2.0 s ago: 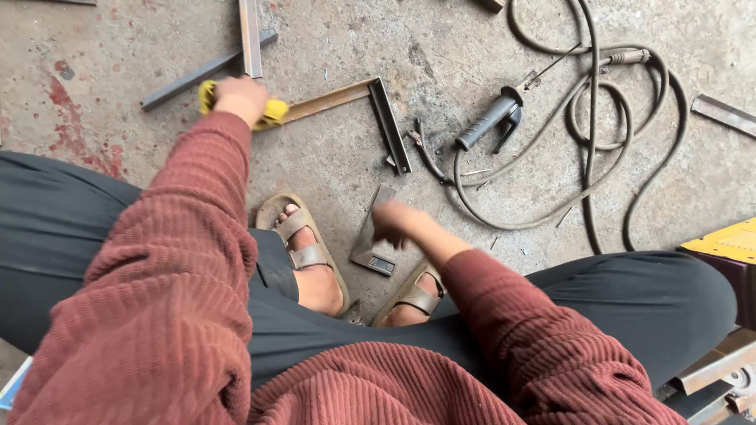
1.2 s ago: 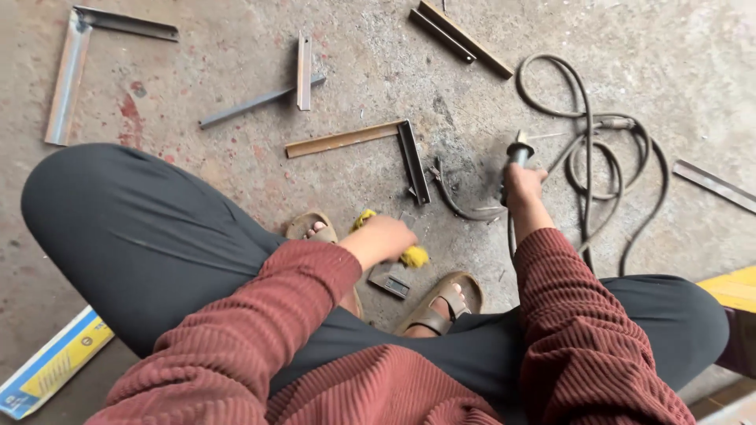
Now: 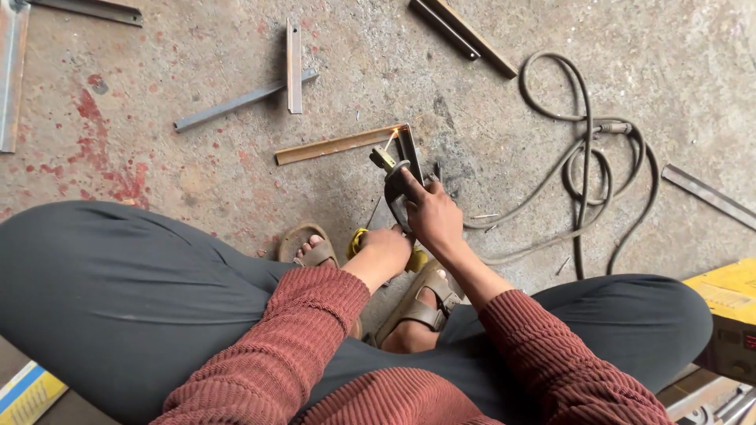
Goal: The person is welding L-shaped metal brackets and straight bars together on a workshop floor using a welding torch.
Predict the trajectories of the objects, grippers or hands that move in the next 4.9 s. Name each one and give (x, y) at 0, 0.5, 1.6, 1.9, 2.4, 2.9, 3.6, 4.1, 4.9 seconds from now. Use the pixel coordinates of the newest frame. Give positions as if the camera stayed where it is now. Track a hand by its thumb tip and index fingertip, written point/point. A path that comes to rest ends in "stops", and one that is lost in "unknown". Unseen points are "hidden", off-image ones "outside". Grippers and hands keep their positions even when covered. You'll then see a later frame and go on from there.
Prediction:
welding electrode holder: (400, 183) (398, 182) (399, 185) (399, 185) (399, 186) (399, 187) (402, 187) (536, 140) (514, 198)
yellow rag: (404, 253) (403, 253) (403, 253) (404, 254) (403, 255) (403, 256) (404, 253) (412, 249) (427, 243)
left hand: (395, 259)/(398, 250) (395, 257)/(397, 248) (392, 262)/(399, 251) (392, 264)/(400, 252) (391, 266)/(397, 254) (391, 267)/(396, 255) (389, 256)/(395, 242) (372, 201)/(388, 174) (437, 253)/(417, 236)
right hand: (404, 204)/(403, 167) (405, 205)/(400, 169) (404, 208)/(404, 172) (404, 209)/(404, 174) (404, 210)/(404, 174) (404, 211)/(405, 174) (408, 203)/(402, 178) (510, 148)/(555, 115) (487, 205)/(503, 172)

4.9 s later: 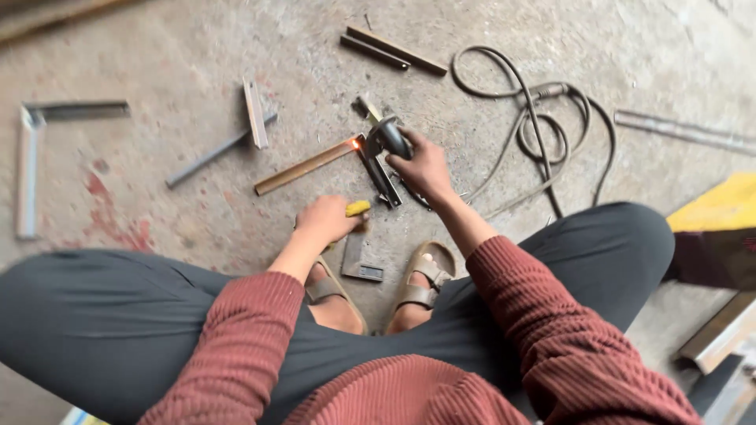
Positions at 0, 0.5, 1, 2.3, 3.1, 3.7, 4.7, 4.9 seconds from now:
welding electrode holder: (392, 137) (379, 173) stops
yellow rag: (354, 209) (371, 233) (368, 232) (377, 237) (377, 238) (379, 240) stops
left hand: (364, 215)/(346, 206) (367, 235)/(369, 212) (362, 235)/(371, 205) (371, 241)/(374, 204) (371, 241)/(374, 208) (371, 241)/(370, 215) (375, 244)/(378, 206) (376, 244)/(378, 206)
right hand: (389, 157)/(398, 127) (388, 191)/(382, 156) (388, 191)/(385, 158) stops

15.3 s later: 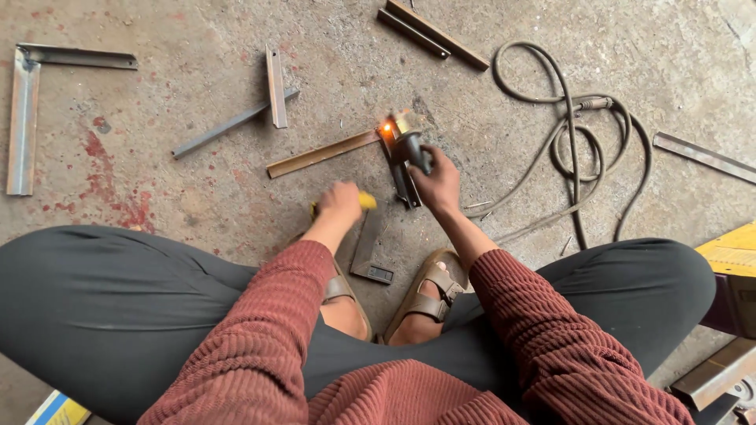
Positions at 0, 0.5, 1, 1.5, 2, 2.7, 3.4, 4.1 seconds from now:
welding electrode holder: (411, 149) (471, 141) (487, 123) (512, 121) (525, 116) (520, 111) (468, 148) (450, 167)
yellow rag: (359, 202) (312, 149) (323, 159) (335, 198) (342, 182) (329, 166) (397, 253) (410, 234)
L-shaped angle iron bracket: (357, 142) (357, 139) (350, 150) (385, 167) (384, 181) (390, 178) (380, 176) (380, 176)
left hand: (353, 206)/(347, 195) (316, 154)/(316, 144) (315, 164)/(312, 150) (351, 197)/(340, 188) (338, 197)/(337, 184) (348, 195)/(341, 172) (397, 261)/(395, 241) (403, 240)/(436, 197)
right hand: (410, 170)/(422, 145) (458, 149)/(478, 140) (474, 125)/(498, 118) (503, 123)/(523, 121) (514, 121)/(534, 119) (511, 118)/(531, 113) (472, 156)/(466, 129) (444, 171)/(444, 154)

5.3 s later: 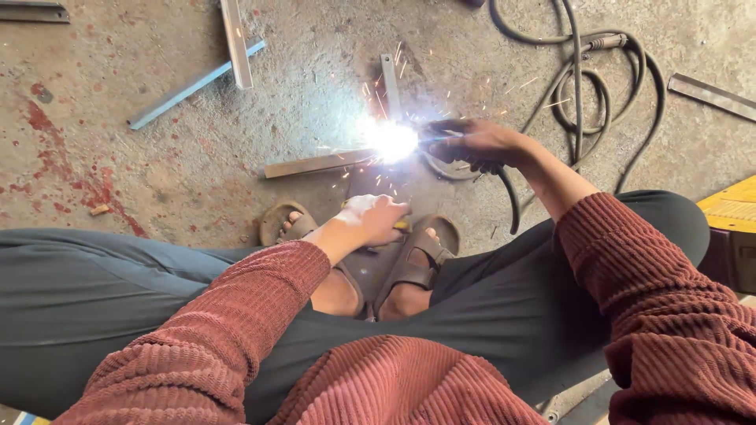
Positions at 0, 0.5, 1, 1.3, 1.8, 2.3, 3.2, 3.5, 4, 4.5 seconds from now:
welding electrode holder: (444, 138) (445, 139) (446, 141) (446, 140) (447, 143) (447, 146) (416, 162) (409, 160) stops
yellow rag: (398, 223) (398, 224) (397, 224) (397, 225) (397, 226) (398, 229) (369, 231) stops
left hand: (400, 236)/(407, 212) (397, 236)/(398, 217) (395, 237)/(400, 217) (394, 237)/(400, 216) (393, 238)/(399, 218) (395, 241)/(399, 222) (365, 238)/(371, 221) (363, 241)/(376, 219) (366, 240)/(377, 217) (363, 239)/(370, 216)
right hand: (436, 150)/(428, 128) (435, 151)/(432, 129) (438, 151)/(427, 133) (440, 152)/(430, 132) (441, 151)/(429, 138) (436, 157)/(430, 141) (428, 134)/(411, 163) (414, 133)/(403, 156) (411, 132)/(401, 149) (405, 135)/(395, 147)

